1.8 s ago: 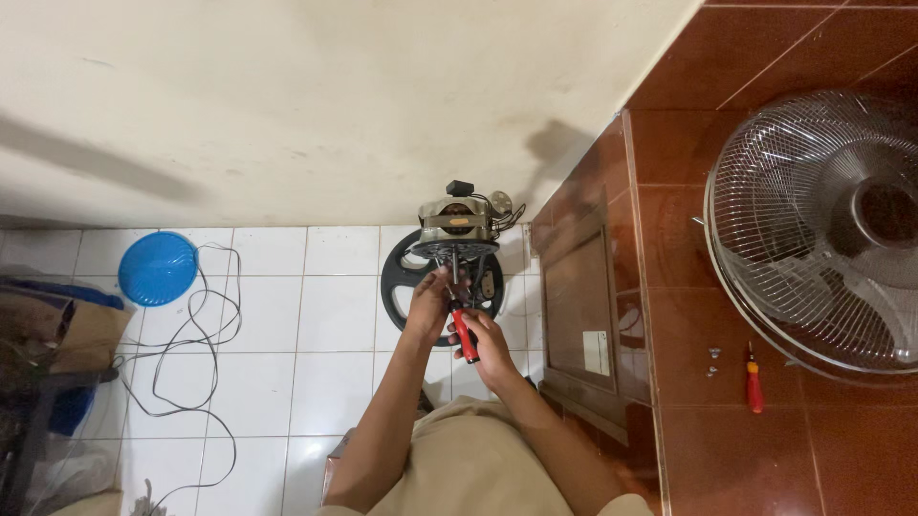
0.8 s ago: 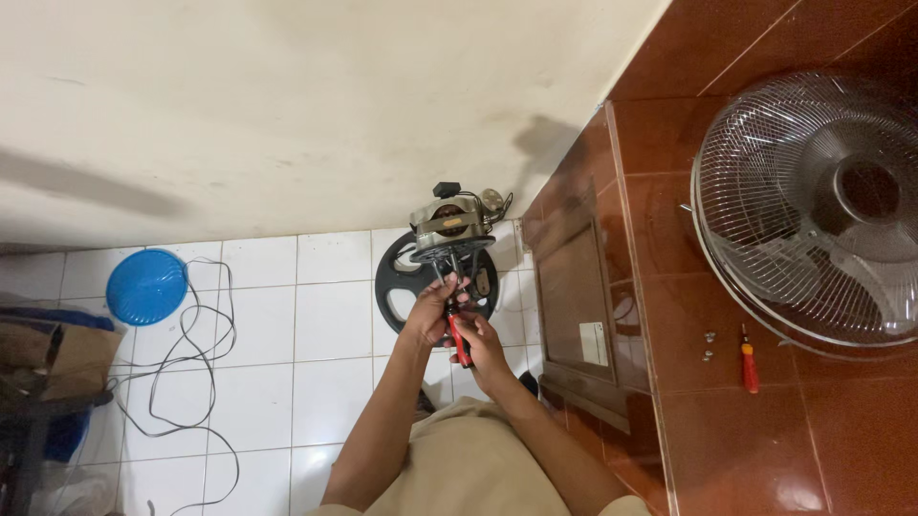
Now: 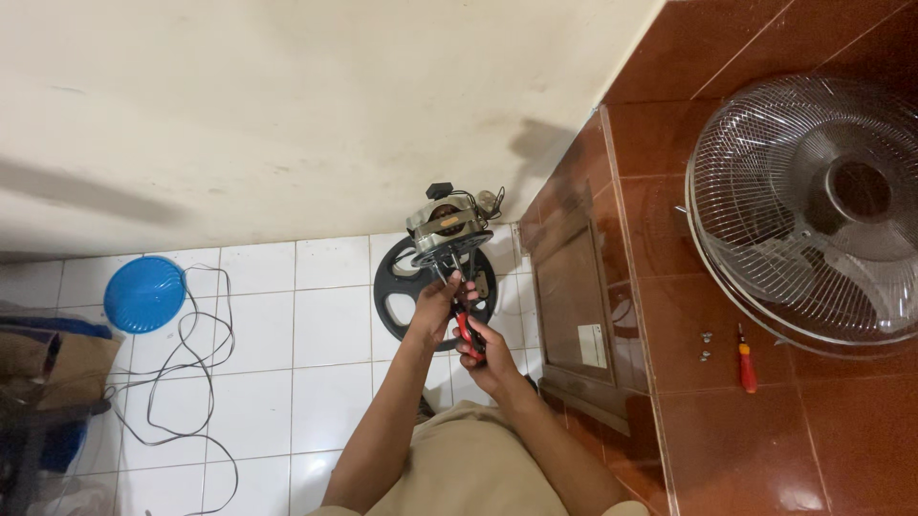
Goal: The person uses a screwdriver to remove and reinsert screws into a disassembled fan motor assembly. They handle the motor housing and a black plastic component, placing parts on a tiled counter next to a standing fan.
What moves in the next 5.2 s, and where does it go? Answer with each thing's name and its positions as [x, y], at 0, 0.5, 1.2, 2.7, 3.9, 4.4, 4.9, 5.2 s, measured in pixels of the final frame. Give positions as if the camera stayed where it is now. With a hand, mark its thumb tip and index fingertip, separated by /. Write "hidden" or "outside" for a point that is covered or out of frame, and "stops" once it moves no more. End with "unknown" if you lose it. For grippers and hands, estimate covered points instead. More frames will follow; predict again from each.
large red and black screwdriver: [462, 324] [463, 327] [465, 315] [457, 336] [459, 335] [459, 339] [451, 337] [449, 339]
right hand: [473, 319]/[464, 322] [468, 316]/[460, 318] [454, 321]/[468, 309] [466, 317]/[451, 334] [463, 315]/[452, 325] [450, 318]/[455, 319] [455, 322]/[445, 325] [446, 323]/[447, 321]

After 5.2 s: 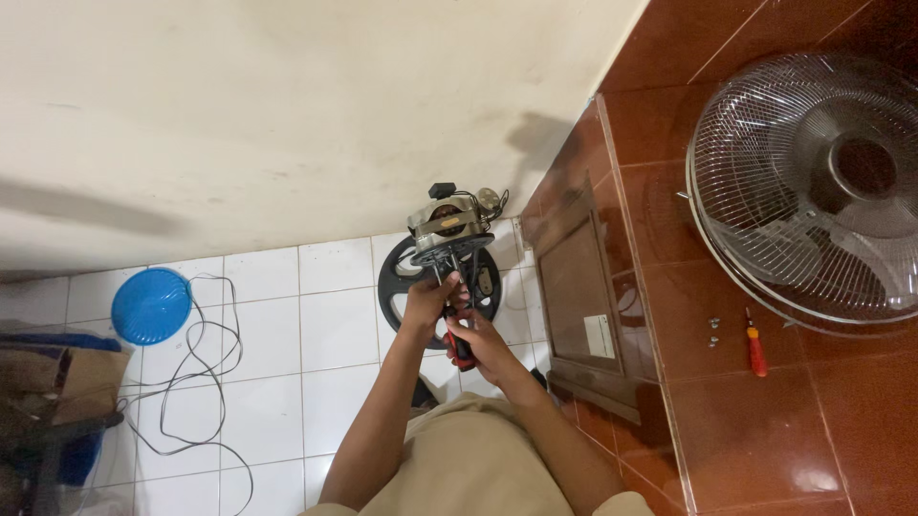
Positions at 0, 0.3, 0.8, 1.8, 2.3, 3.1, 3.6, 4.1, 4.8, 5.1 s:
left hand: [455, 274]/[458, 285] [454, 273]/[452, 270] stops
right hand: [450, 320]/[452, 319] [460, 312]/[456, 320] [464, 317]/[451, 320] [468, 313]/[449, 319] [458, 316]/[451, 318] [455, 317]/[452, 318] [454, 317]/[455, 312] [452, 320]/[455, 312] [471, 313]/[455, 320] [465, 312]/[457, 315]

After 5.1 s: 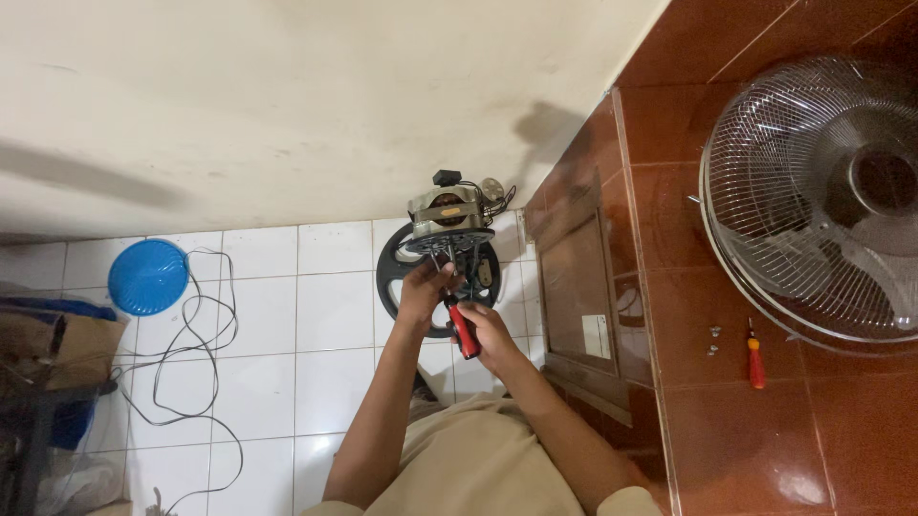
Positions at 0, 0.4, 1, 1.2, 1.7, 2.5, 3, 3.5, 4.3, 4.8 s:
left hand: [449, 266]/[451, 263] [448, 266]/[450, 264] [448, 267]/[452, 268] [450, 266]/[455, 267] [454, 263]/[459, 265] [453, 262]/[449, 254] [458, 266]/[454, 259] stops
right hand: [463, 306]/[455, 309] [454, 308]/[455, 305] [463, 308]/[457, 306] [457, 309]/[449, 309] [468, 305]/[452, 330] [465, 305]/[447, 321] [456, 308]/[449, 316] [471, 308]/[457, 318] [473, 303]/[464, 316] [457, 308]/[466, 309]

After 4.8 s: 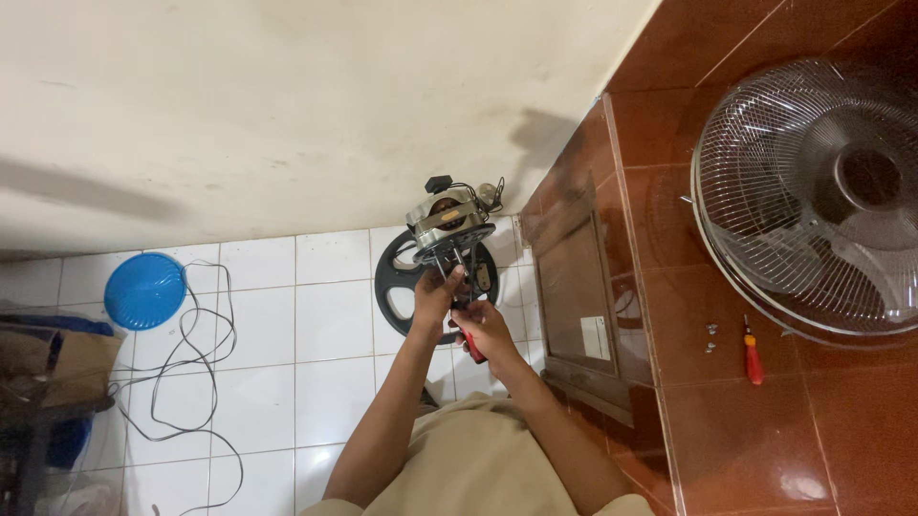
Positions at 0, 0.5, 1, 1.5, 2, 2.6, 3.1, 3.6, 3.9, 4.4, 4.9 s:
large red and black screwdriver: [466, 334] [462, 329] [460, 331] [462, 332] [468, 335] [511, 329] [568, 325] [659, 348] [722, 356] [751, 371] [781, 386]
small silver screw: hidden hidden hidden hidden hidden [480, 286] [543, 301] [642, 323] [708, 331] [745, 349] [753, 345]
left hand: [461, 269]/[456, 267] [444, 267]/[451, 266] [432, 260]/[437, 260] [436, 258]/[434, 260] [434, 264]/[432, 262] [467, 283]/[471, 276] [538, 303]/[540, 299] [637, 326]/[636, 314] [705, 335]/[705, 324] [745, 347]/[745, 342] [748, 346]/[752, 341]
right hand: [455, 311]/[463, 312] [459, 306]/[459, 307] [452, 312]/[456, 309] [457, 311]/[461, 311] [462, 314]/[467, 313] [492, 311]/[495, 314] [556, 304]/[551, 305] [642, 325]/[633, 326] [701, 336]/[694, 335] [731, 351]/[723, 351] [762, 376]/[764, 375]

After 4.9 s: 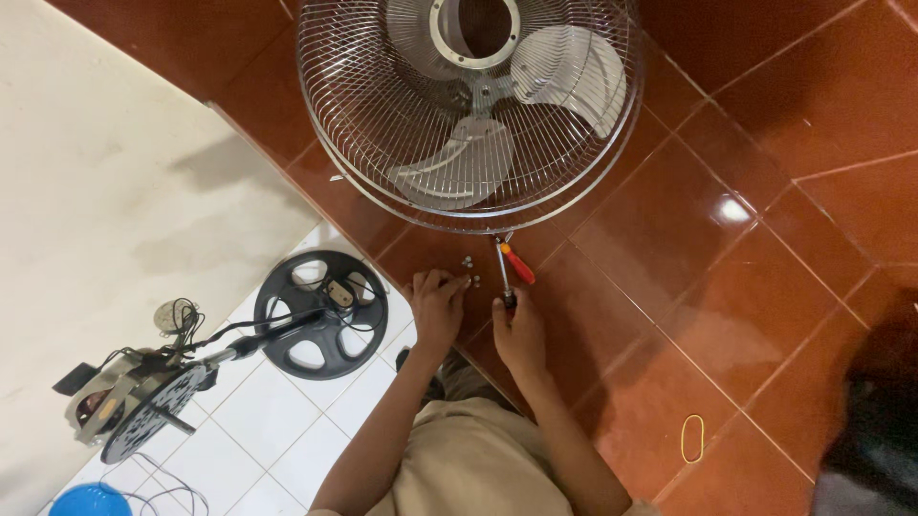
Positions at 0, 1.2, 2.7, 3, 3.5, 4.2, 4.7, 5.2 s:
large red and black screwdriver: [511, 302] [509, 287] [535, 282] stops
round black plastic motor cover: [153, 413] [153, 413] [153, 413] [153, 413] [214, 391] [213, 393] [214, 394] [224, 402]
left hand: [465, 285]/[465, 278] [470, 294]/[469, 282] [300, 390]/[291, 378] [244, 420]/[239, 409] [176, 452]/[156, 450] [165, 456]/[159, 449] [171, 456]/[166, 448] [172, 467]/[172, 459]
right hand: [496, 300]/[505, 291] [500, 293]/[515, 274] [299, 404]/[303, 380] [232, 438]/[228, 411] [216, 415]/[208, 382] [212, 397]/[203, 376] [212, 404]/[206, 380] [220, 410]/[223, 384]

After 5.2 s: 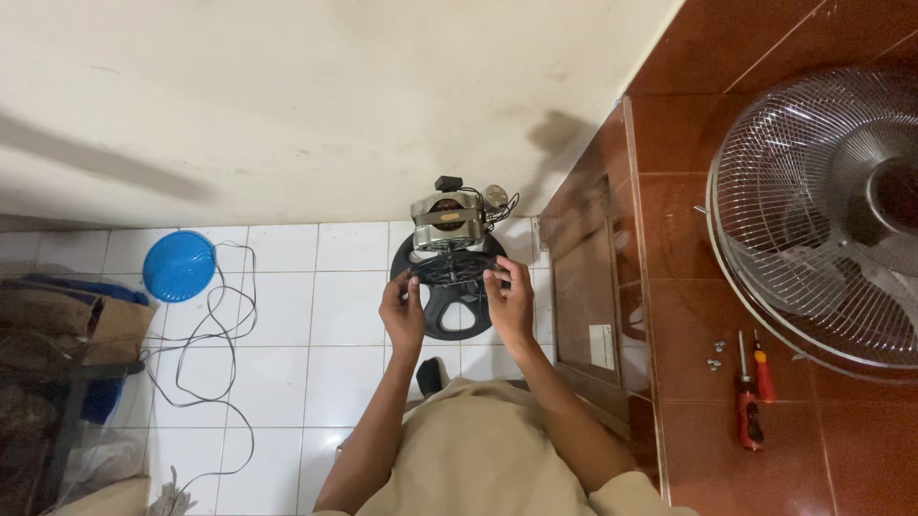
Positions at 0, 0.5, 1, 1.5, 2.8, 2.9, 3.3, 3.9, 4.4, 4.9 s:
round black plastic motor cover: [453, 268] [454, 284] [470, 293] [511, 292] [686, 324] [693, 327] [743, 349] [808, 402] [825, 436] [826, 432]
left hand: [415, 278]/[411, 272] [417, 290]/[414, 284] [431, 296]/[432, 296] [475, 286]/[473, 287] [651, 316]/[644, 292] [657, 316]/[652, 294] [680, 329]/[674, 314] [771, 391]/[763, 375] [768, 412]/[762, 390] [765, 435]/[780, 409]
right hand: [485, 274]/[497, 259] [489, 286]/[500, 274] [504, 294]/[517, 285] [537, 314]/[550, 291] [686, 358]/[701, 341] [686, 359]/[704, 344] [711, 386]/[765, 371] [755, 438]/[790, 417] [802, 459]/[797, 450] [812, 455]/[805, 449]

